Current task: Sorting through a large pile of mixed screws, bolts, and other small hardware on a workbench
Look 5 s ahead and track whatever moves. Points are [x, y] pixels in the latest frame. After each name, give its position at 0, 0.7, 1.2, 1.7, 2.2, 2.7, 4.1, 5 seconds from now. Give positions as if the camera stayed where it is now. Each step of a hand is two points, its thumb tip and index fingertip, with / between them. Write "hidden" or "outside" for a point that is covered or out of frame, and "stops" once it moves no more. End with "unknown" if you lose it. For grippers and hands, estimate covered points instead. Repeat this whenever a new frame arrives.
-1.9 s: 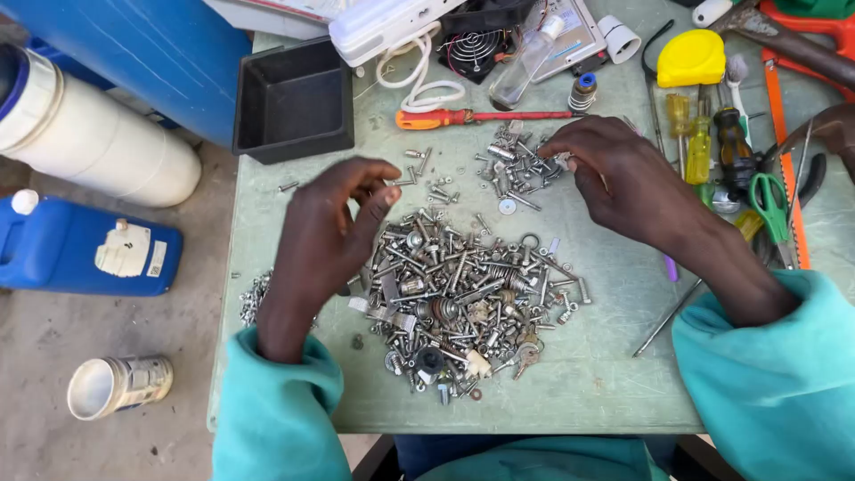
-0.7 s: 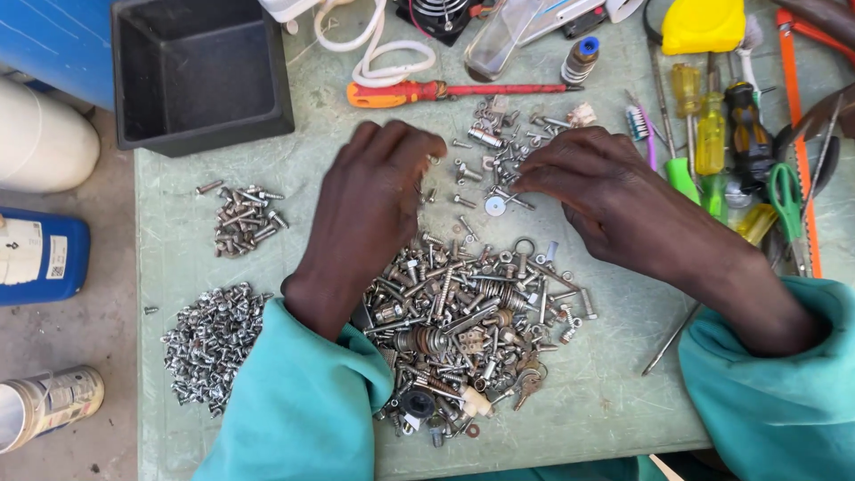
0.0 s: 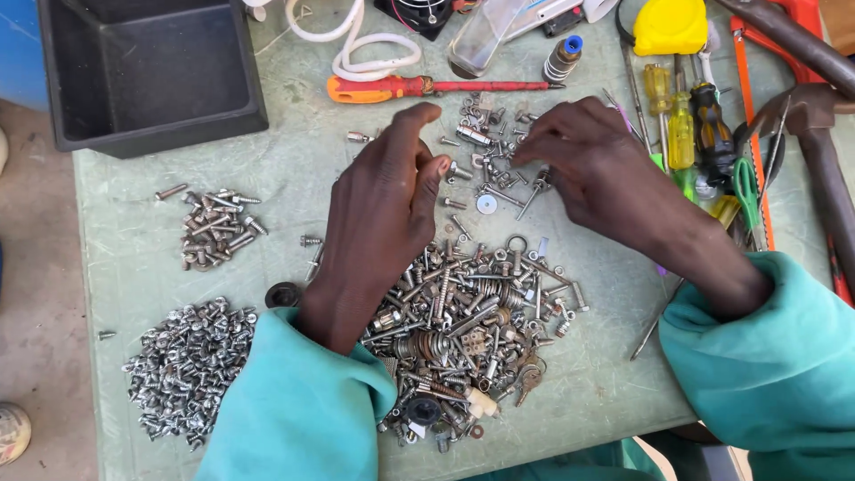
small metal block with holes: hidden hidden [562, 144] [562, 144] [562, 144] [562, 144] [565, 139] [585, 214]
left hand: [440, 162]/[437, 114] [445, 167]/[448, 125] [441, 204]/[488, 153] [465, 196]/[476, 182] [469, 189]/[481, 174] [471, 197]/[479, 178] stops
right hand: [566, 171]/[514, 164] [536, 172]/[531, 171] [604, 128]/[588, 96] [608, 100]/[593, 133] [584, 195]/[573, 189] [669, 87]/[676, 87] [568, 164]/[574, 129] [630, 128]/[604, 138]

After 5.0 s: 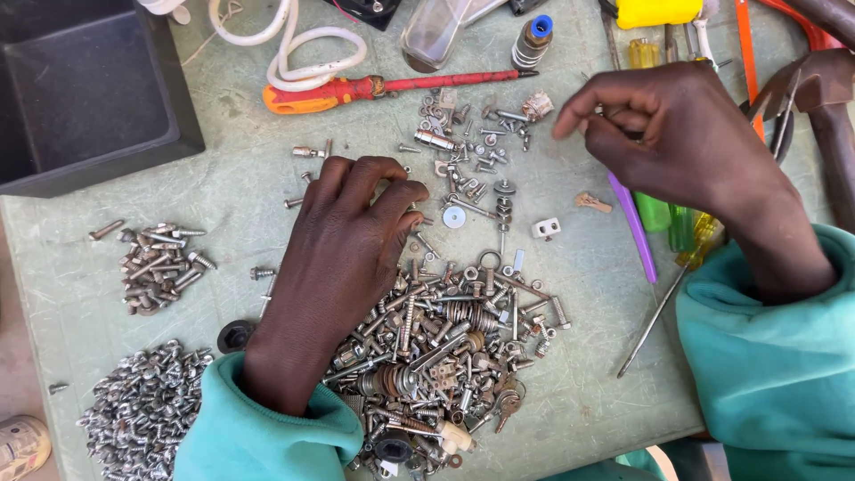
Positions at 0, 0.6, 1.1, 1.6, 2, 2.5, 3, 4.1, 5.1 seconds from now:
white plastic connector: [537, 106] [537, 106] [554, 77] [549, 80] stops
right hand: [592, 125]/[562, 139] [575, 125]/[548, 132] [557, 125]/[533, 103] [515, 127]/[511, 118] [570, 114]/[567, 114] [540, 86]/[532, 106] [536, 98]/[537, 97] [513, 141]/[499, 145] [491, 132]/[491, 128]

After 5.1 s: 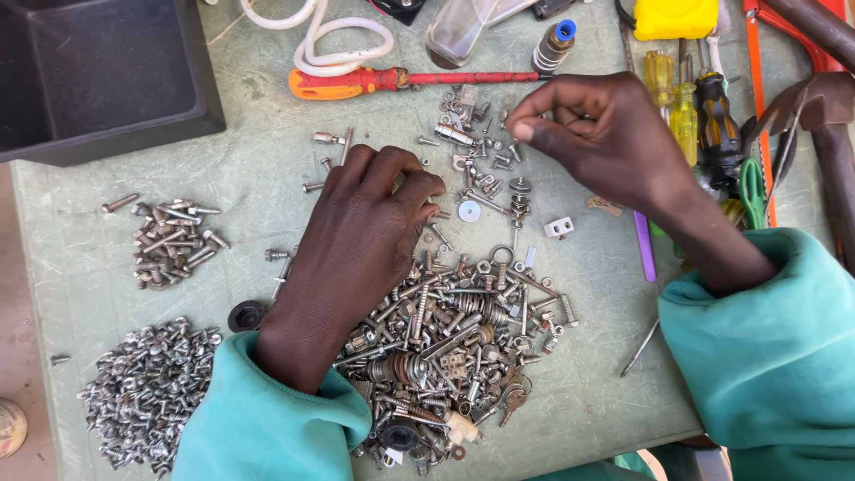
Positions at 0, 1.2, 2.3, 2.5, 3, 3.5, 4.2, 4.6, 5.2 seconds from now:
pale flat washer: [469, 210] [469, 210] [469, 210] [469, 210] [469, 210] [469, 210] [469, 210] [469, 210] [480, 224]
left hand: [430, 217]/[439, 196] [431, 217]/[438, 194] [429, 216]/[436, 196] [430, 216]/[435, 195] [429, 216]/[435, 196] [422, 219]/[449, 197] [403, 209]/[436, 182] [407, 210]/[437, 183] [417, 207]/[436, 182]
right hand: [512, 131]/[512, 128] [517, 136]/[516, 134] [524, 145]/[501, 140] [507, 157]/[502, 143] [573, 131]/[540, 121] [496, 157]/[500, 155] [533, 195]/[486, 190] [538, 201]/[483, 198] [510, 193]/[477, 194]

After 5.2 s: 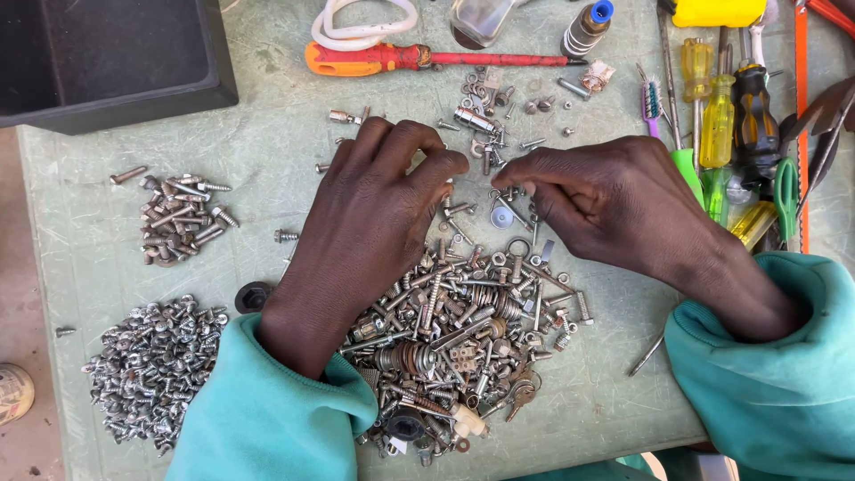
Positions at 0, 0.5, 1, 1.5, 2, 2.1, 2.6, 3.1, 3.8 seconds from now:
handful of small screws: hidden [532, 209] hidden hidden hidden hidden hidden hidden [584, 194]
left hand: [439, 193]/[461, 169] [363, 136]/[372, 125] [344, 138]/[353, 126] [450, 199]/[450, 197] [485, 206]/[489, 141] [499, 206]/[496, 137] [451, 174]/[461, 145] [456, 168]/[458, 164] [564, 171]/[576, 163]
right hand: [536, 184]/[502, 183] [490, 218]/[488, 204] [757, 27]/[748, 41] [598, 158]/[538, 156] [579, 188]/[511, 186] [583, 176]/[517, 175] [584, 164]/[513, 145] [586, 146]/[529, 156] [570, 129]/[543, 188]

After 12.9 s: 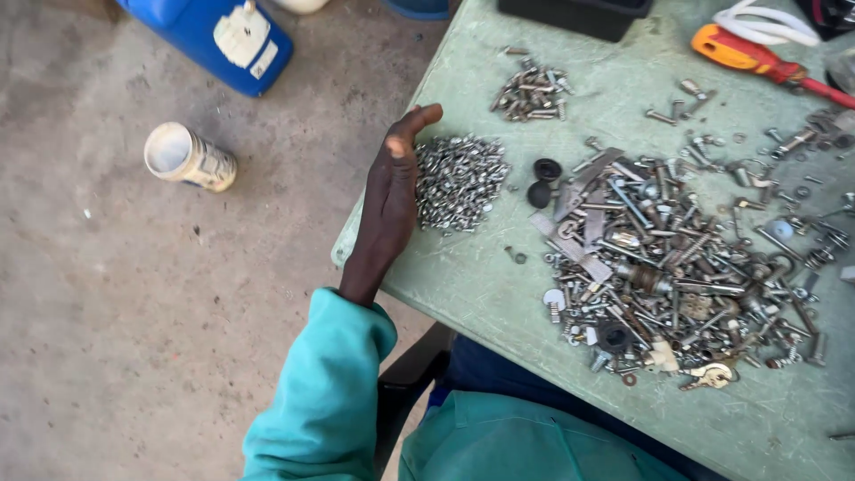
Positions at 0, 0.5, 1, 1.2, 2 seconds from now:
pile of small silver screws: [458, 183] [429, 160] [482, 170] [479, 180] [498, 183]
left hand: [396, 147]/[435, 112] [431, 166]/[416, 106] [441, 169]/[422, 129] [441, 166]/[439, 148] [508, 217]/[495, 160]

